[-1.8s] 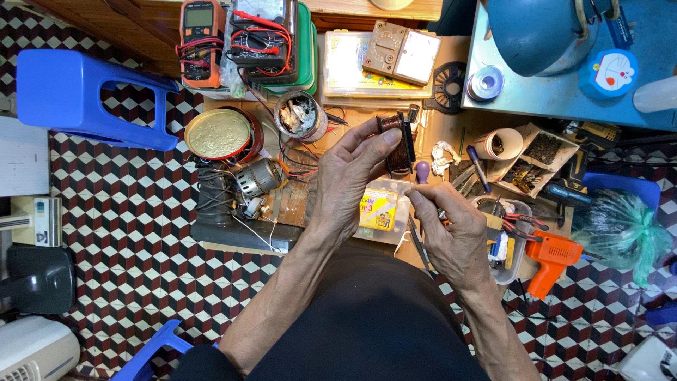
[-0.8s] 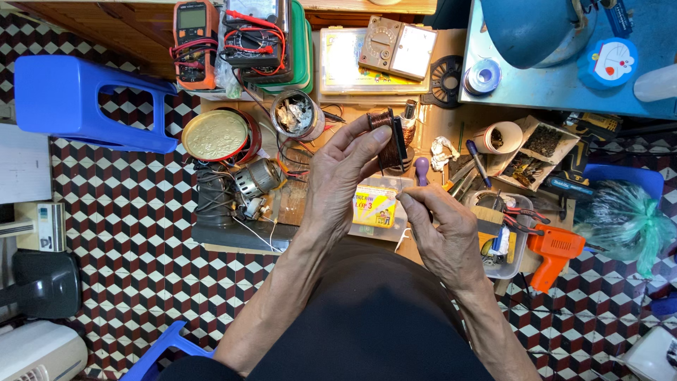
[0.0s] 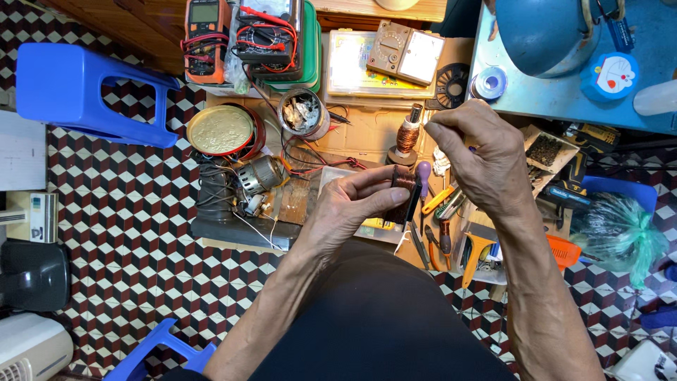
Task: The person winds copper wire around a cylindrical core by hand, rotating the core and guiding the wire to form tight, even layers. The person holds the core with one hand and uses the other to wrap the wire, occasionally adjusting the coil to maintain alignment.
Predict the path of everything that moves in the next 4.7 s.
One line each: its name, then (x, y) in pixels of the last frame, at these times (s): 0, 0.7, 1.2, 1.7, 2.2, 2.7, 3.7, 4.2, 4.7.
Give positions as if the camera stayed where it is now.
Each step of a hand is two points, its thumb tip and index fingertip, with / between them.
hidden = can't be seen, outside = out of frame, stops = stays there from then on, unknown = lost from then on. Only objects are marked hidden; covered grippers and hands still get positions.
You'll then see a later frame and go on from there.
black bobbin with copper coil: (402, 195) (400, 192) (399, 190) (403, 193) (403, 184) (402, 174) (418, 145) (418, 144) (414, 150)
thin copper wire strand: (420, 138) (418, 145) (416, 146) (419, 143) (420, 155) (419, 176) (420, 183) (416, 181) (412, 182)
left hand: (398, 194)/(406, 173) (395, 198)/(399, 172) (394, 195)/(396, 170) (398, 199)/(403, 173) (397, 188)/(399, 165) (400, 171)/(399, 151) (412, 139)/(415, 122) (411, 141)/(416, 124) (404, 143)/(410, 128)
right hand: (430, 131)/(432, 123) (427, 143)/(429, 135) (424, 142)/(426, 137) (425, 133)/(426, 131) (425, 157)/(428, 153) (422, 185)/(427, 181) (422, 194)/(426, 194) (417, 191)/(421, 190) (415, 190)/(417, 186)

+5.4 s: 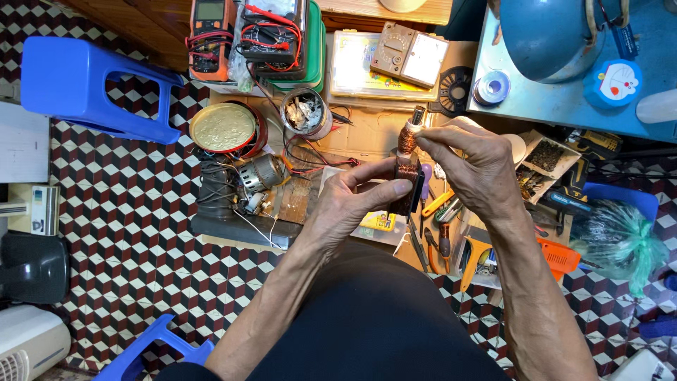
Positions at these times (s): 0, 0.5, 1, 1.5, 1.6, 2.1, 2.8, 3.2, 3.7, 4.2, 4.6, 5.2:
black bobbin with copper coil: (407, 184) (409, 185) (403, 180) (401, 177) (401, 174) (406, 156) (421, 162) (418, 159) (411, 129) (428, 120) (428, 126) (418, 185)
thin copper wire strand: (414, 143) (415, 146) (415, 148) (414, 153) (414, 156) (432, 172) (441, 189) (436, 180) (427, 169) (434, 162) (433, 163) (423, 143)
left hand: (401, 188)/(404, 164) (403, 189)/(406, 163) (399, 184)/(403, 162) (399, 177)/(397, 155) (401, 175)/(394, 153) (413, 172)/(399, 140) (425, 188)/(420, 166) (425, 175)/(406, 149) (407, 136)/(401, 110) (422, 123)/(420, 94) (417, 127)/(419, 99) (413, 190)/(420, 166)
right hand: (423, 144)/(418, 134) (424, 144)/(423, 137) (424, 151)/(421, 141) (422, 157)/(424, 148) (423, 159)/(426, 151) (436, 181)/(440, 178) (446, 200)/(449, 199) (444, 188)/(445, 186) (435, 187)/(435, 181) (437, 175)/(443, 172) (438, 175)/(437, 170) (433, 141)/(432, 131)

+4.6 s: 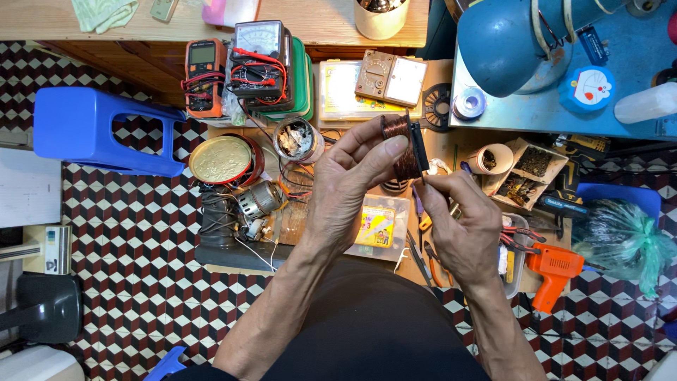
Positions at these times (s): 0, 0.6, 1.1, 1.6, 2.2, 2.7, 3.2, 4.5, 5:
black bobbin with copper coil: (405, 147) (403, 202) (403, 198) (401, 194) (394, 165) (404, 164) (400, 163) (405, 223) (401, 214)
thin copper wire strand: (416, 180) (404, 162) (411, 158) (409, 164) (411, 191) (413, 199) (410, 200) (411, 166) (413, 171)
left hand: (393, 149)/(395, 123) (398, 208)/(405, 184) (398, 204)/(401, 177) (396, 200)/(397, 175) (394, 167)/(388, 149) (398, 160)/(396, 148) (391, 156)/(396, 145) (400, 222)/(407, 201) (397, 219)/(398, 197)
right hand: (421, 191)/(421, 186) (414, 160)/(412, 150) (417, 154)/(419, 148) (418, 163)/(419, 158) (416, 202)/(418, 201) (419, 213)/(419, 209) (416, 215)/(415, 214) (420, 159)/(418, 151) (421, 165)/(422, 164)

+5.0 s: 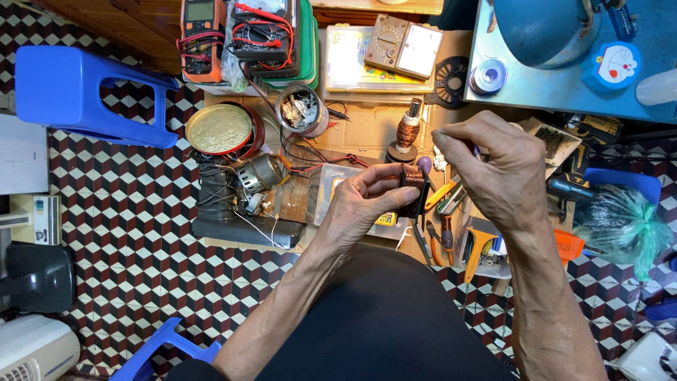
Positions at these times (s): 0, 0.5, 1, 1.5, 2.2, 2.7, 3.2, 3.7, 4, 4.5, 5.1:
black bobbin with copper coil: (413, 190) (409, 179) (408, 168) (411, 159) (414, 161) (414, 155) (422, 148) (425, 135) (424, 133) (425, 134) (421, 192)
thin copper wire strand: (429, 145) (429, 165) (426, 189) (424, 197) (428, 197) (445, 185) (431, 187) (427, 179) (426, 180) (424, 180) (430, 143)
left hand: (409, 196)/(409, 173) (410, 187)/(404, 165) (409, 176)/(402, 150) (411, 157)/(406, 139) (413, 158)/(408, 140) (419, 165)/(411, 138) (418, 146)/(414, 128) (417, 129)/(419, 116) (416, 128)/(420, 112) (415, 129)/(420, 116) (415, 188)/(425, 168)
right hand: (439, 139)/(440, 138) (440, 171)/(443, 170) (438, 200)/(435, 199) (433, 212)/(430, 208) (434, 213)/(429, 209) (457, 197)/(455, 192) (439, 205)/(435, 198) (434, 198)/(431, 193) (433, 200)/(430, 194) (430, 197)/(425, 192) (439, 141)/(435, 133)

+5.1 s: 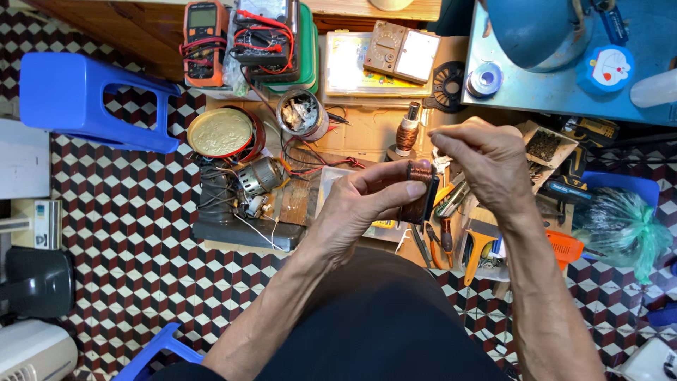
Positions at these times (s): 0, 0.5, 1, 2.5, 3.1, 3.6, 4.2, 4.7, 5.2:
black bobbin with copper coil: (419, 192) (413, 192) (409, 181) (411, 151) (412, 150) (414, 144) (405, 142) (405, 148) (413, 176)
thin copper wire strand: (427, 144) (429, 148) (430, 161) (422, 183) (420, 185) (414, 182) (412, 183) (408, 182) (429, 159)
left hand: (413, 187)/(423, 168) (409, 195)/(412, 172) (410, 188)/(406, 163) (403, 144)/(403, 134) (405, 142)/(405, 133) (402, 134)/(408, 126) (395, 134)/(398, 125) (395, 140)/(400, 129) (405, 170)/(411, 156)
right hand: (437, 142)/(433, 135) (439, 142)/(438, 136) (439, 165)/(441, 159) (426, 195)/(425, 193) (425, 199)/(423, 198) (421, 192)/(417, 186) (419, 196)/(416, 191) (417, 192)/(413, 184) (423, 168)/(417, 163)

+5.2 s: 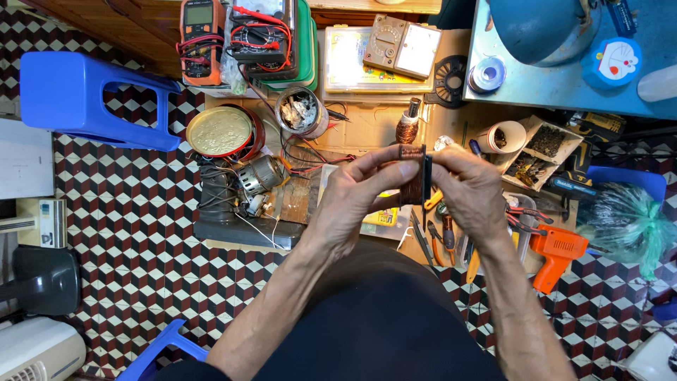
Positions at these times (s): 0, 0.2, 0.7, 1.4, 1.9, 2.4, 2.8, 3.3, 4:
black bobbin with copper coil: (414, 176) (418, 195) (411, 191) (413, 190) (408, 184) (410, 150) (414, 143) (412, 135) (420, 144)
thin copper wire strand: (431, 157) (417, 148) (431, 153) (444, 177) (447, 195) (445, 175) (441, 166) stops
left hand: (405, 170)/(412, 154) (409, 198)/(417, 174) (409, 204)/(406, 171) (410, 205)/(407, 179) (407, 200)/(400, 174) (412, 176)/(411, 151) (416, 169)/(417, 139) (414, 161)/(413, 134) (419, 162)/(415, 136)
right hand: (423, 166)/(417, 161) (421, 146)/(416, 138) (443, 150)/(443, 144) (455, 178)/(456, 172) (465, 201)/(462, 198) (462, 187)/(461, 177) (455, 173)/(454, 167) stops

